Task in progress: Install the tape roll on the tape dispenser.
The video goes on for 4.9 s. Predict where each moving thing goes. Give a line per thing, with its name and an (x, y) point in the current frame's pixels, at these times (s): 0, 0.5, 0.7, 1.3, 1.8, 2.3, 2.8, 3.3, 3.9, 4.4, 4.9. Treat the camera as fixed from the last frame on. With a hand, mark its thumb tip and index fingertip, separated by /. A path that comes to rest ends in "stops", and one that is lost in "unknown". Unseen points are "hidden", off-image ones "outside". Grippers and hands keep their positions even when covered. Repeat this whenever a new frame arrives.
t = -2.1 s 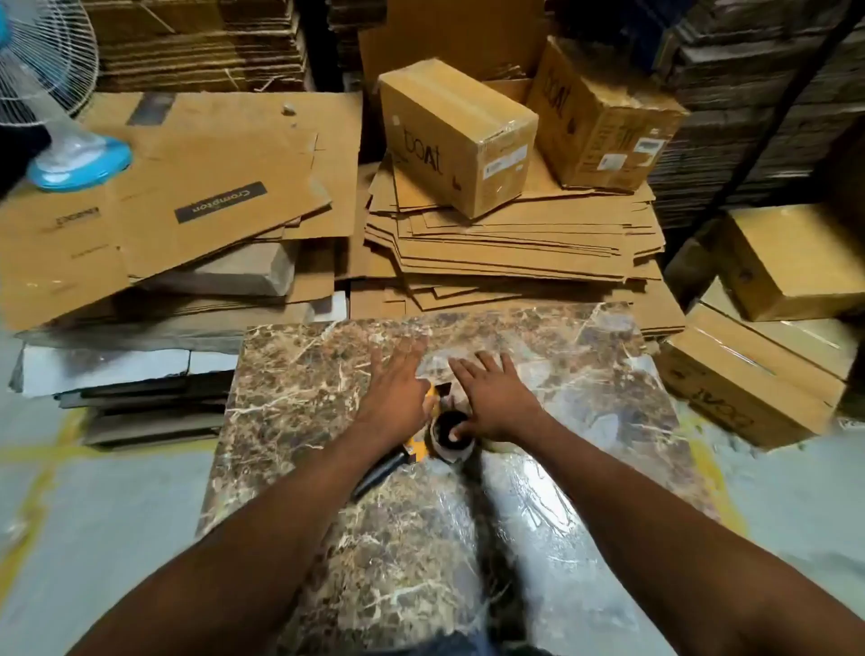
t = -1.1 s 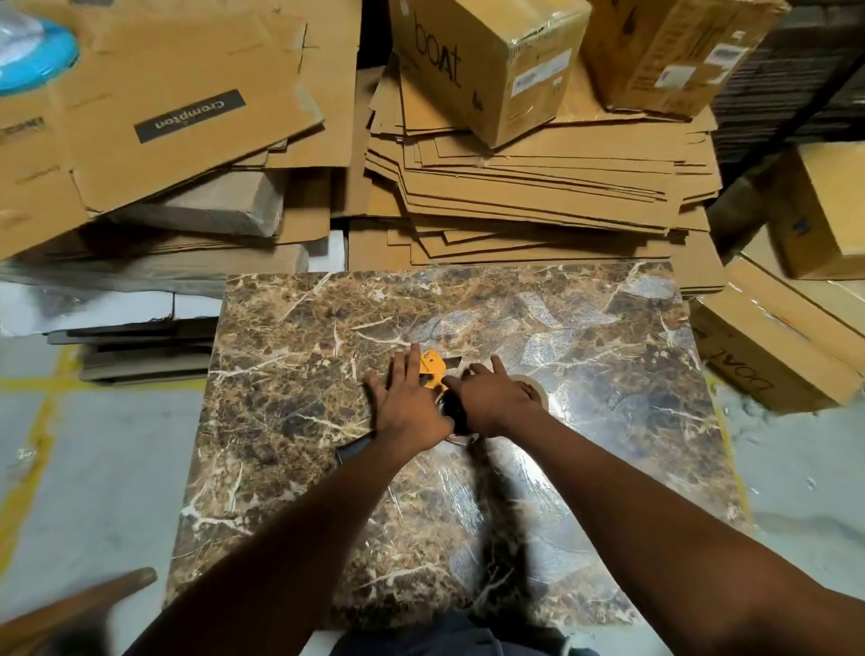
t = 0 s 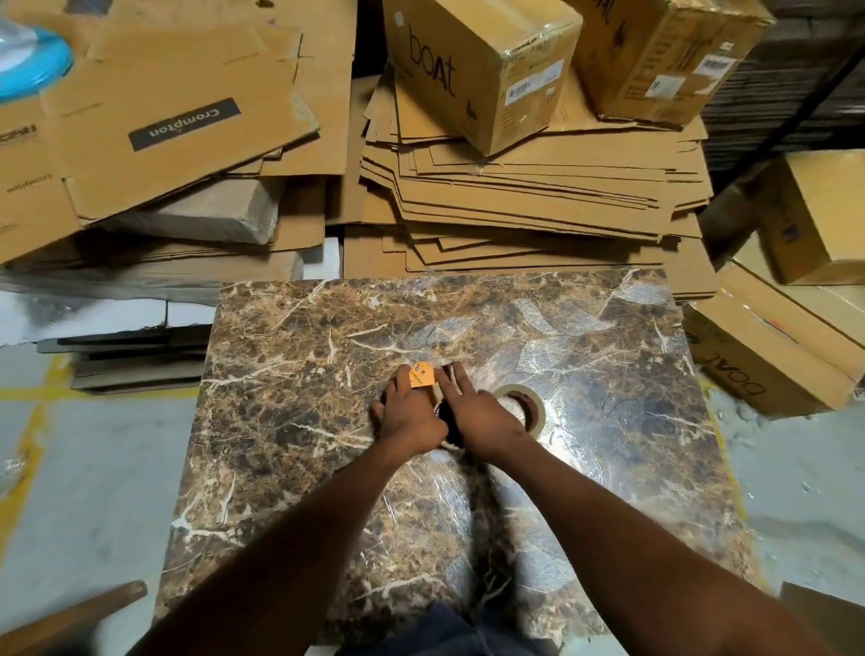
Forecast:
tan tape roll: (516, 411) (516, 411) (516, 411) (516, 411) (516, 411) (516, 411) (516, 411) (513, 417) (500, 409) (462, 407) (444, 418)
empty cardboard tape core: (458, 422) (457, 421) (456, 421) (453, 421) (477, 442) (524, 513) (534, 536) stops
left hand: (448, 424)/(433, 412) (447, 424)/(435, 402) (447, 419)/(435, 405) (429, 416)/(433, 385) (481, 436)/(472, 365) (533, 511)/(527, 417) (546, 512)/(535, 431) (511, 401)/(482, 407) (498, 400)/(498, 339) (455, 398)/(438, 390) (438, 403)/(421, 402)
right hand: (457, 427)/(439, 364) (454, 425)/(437, 353) (452, 419)/(444, 349) (447, 423)/(446, 347) (471, 436)/(489, 362) (518, 492)/(552, 425) (533, 513)/(558, 442) (538, 413)/(547, 386) (519, 399)/(526, 347) (480, 405)/(473, 363) (462, 413)/(447, 378)

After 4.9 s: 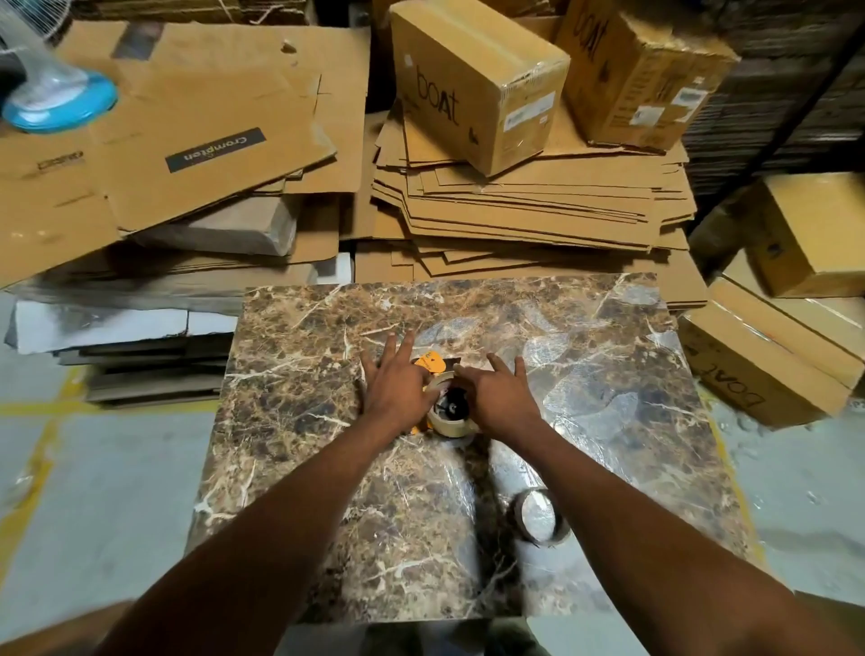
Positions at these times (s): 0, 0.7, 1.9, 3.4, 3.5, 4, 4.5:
left hand: (448, 387)/(432, 387) (454, 422)/(444, 371) (433, 427)/(445, 379) (385, 405)/(395, 384) (377, 409)/(390, 392) (436, 432)/(425, 415) (423, 418)/(420, 414)
right hand: (471, 396)/(456, 365) (465, 422)/(468, 375) (469, 429)/(465, 375) (458, 420)/(451, 380) (459, 419)/(455, 379) (450, 418)/(463, 388) (454, 409)/(464, 394)

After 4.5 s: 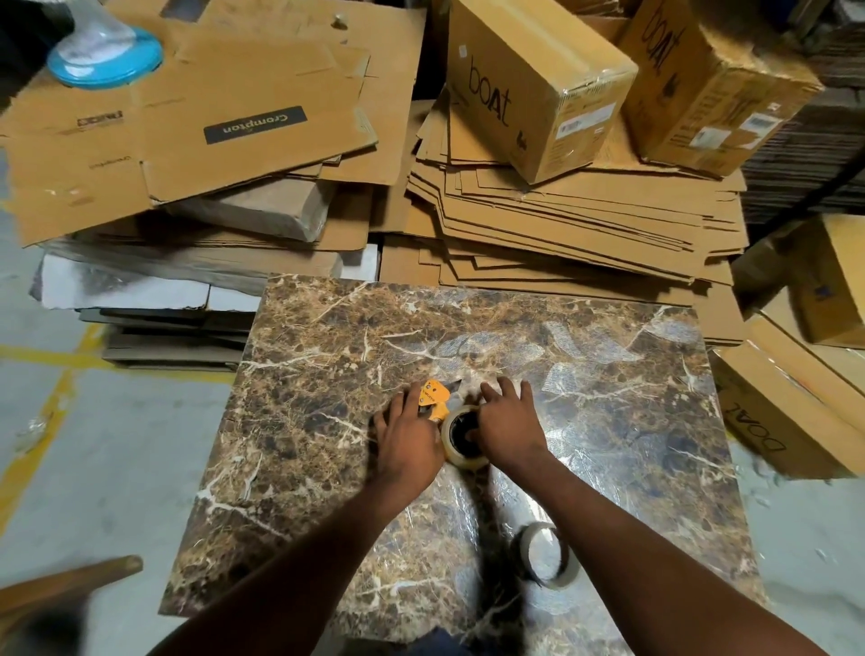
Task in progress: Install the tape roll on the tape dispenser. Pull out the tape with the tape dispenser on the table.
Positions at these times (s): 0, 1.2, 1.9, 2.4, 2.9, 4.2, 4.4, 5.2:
orange and black tape dispenser: (430, 440) (421, 439) (415, 435) (417, 439) (417, 440) (439, 425) (454, 418) (453, 426)
tan tape roll: (468, 436) (465, 436) (472, 434) (474, 436) (473, 435) (476, 402) (472, 382) (443, 390)
left hand: (437, 436)/(434, 430) (376, 394)/(381, 398) (396, 378)/(399, 376) (408, 378)/(410, 373) (403, 377)/(407, 370) (409, 384)/(420, 382) (418, 372)/(428, 360) (438, 362)/(434, 341)
right hand: (470, 431)/(483, 416) (459, 415)/(431, 380) (391, 431)/(436, 389) (392, 427)/(426, 407) (401, 419)/(421, 422) (413, 460)/(417, 476) (442, 452)/(453, 464) (455, 457)/(468, 459)

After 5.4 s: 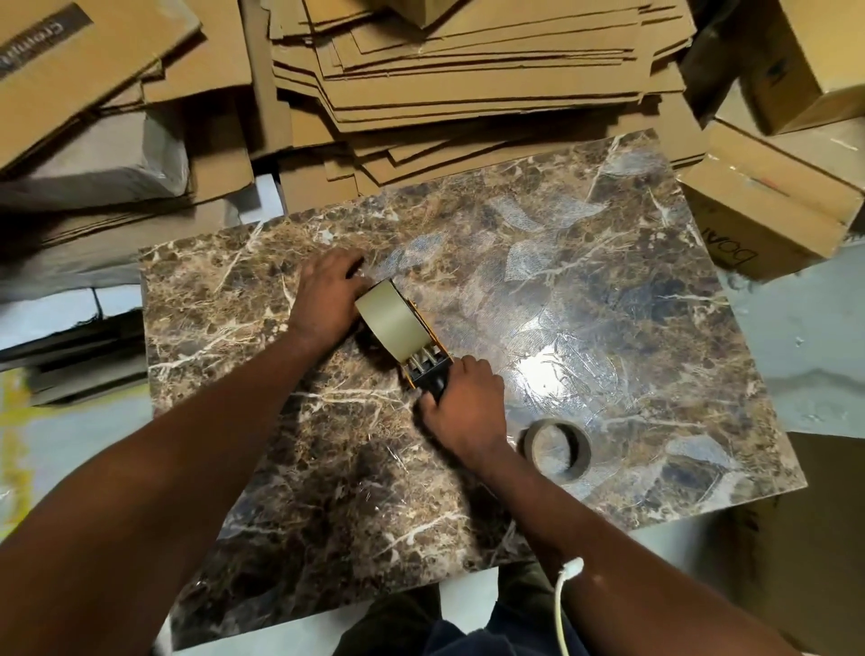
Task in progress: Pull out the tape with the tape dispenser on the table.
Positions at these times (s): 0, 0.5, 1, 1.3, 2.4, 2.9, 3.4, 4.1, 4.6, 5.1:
orange and black tape dispenser: (418, 356) (419, 357) (421, 353) (423, 357) (490, 437) (479, 426) (462, 403) (502, 457) (509, 465) (512, 468)
tan tape roll: (392, 321) (393, 321) (389, 321) (388, 329) (461, 404) (447, 395) (431, 371) (471, 423) (477, 432) (481, 438)
left hand: (370, 299)/(371, 283) (367, 307)/(368, 276) (364, 328)/(365, 278) (371, 330)/(368, 278) (413, 347)/(368, 276) (424, 355)/(384, 294) (392, 371)/(382, 293) (427, 359)/(382, 297) (459, 440)/(438, 352) (458, 432)/(436, 348)
right hand: (426, 388)/(449, 378) (419, 383)/(471, 336) (454, 387)/(482, 326) (447, 386)/(478, 325) (512, 470)/(544, 405) (523, 465)/(525, 436) (495, 448)/(500, 434) (547, 512)/(553, 494) (563, 511)/(556, 515) (558, 501)/(553, 502)

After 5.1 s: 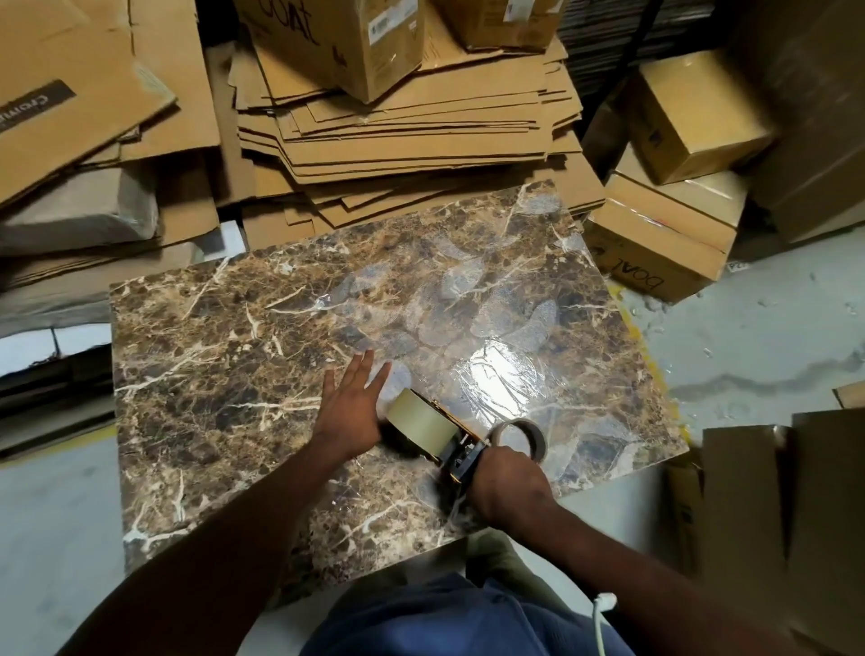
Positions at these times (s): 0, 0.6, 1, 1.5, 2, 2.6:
orange and black tape dispenser: (449, 448) (452, 451) (480, 486) (452, 454) (393, 392) (380, 385)
tan tape roll: (422, 425) (422, 426) (453, 471) (434, 405) (382, 338) (372, 341)
left hand: (405, 426)/(383, 356) (400, 429)/(385, 360) (418, 426)/(388, 359) (410, 376)/(432, 388) (343, 330)/(354, 345) (356, 374)/(346, 342)
right hand: (487, 469)/(484, 474) (485, 478)/(485, 479) (522, 521)/(522, 509) (494, 491)/(516, 504) (428, 414)/(448, 394) (408, 404)/(419, 362)

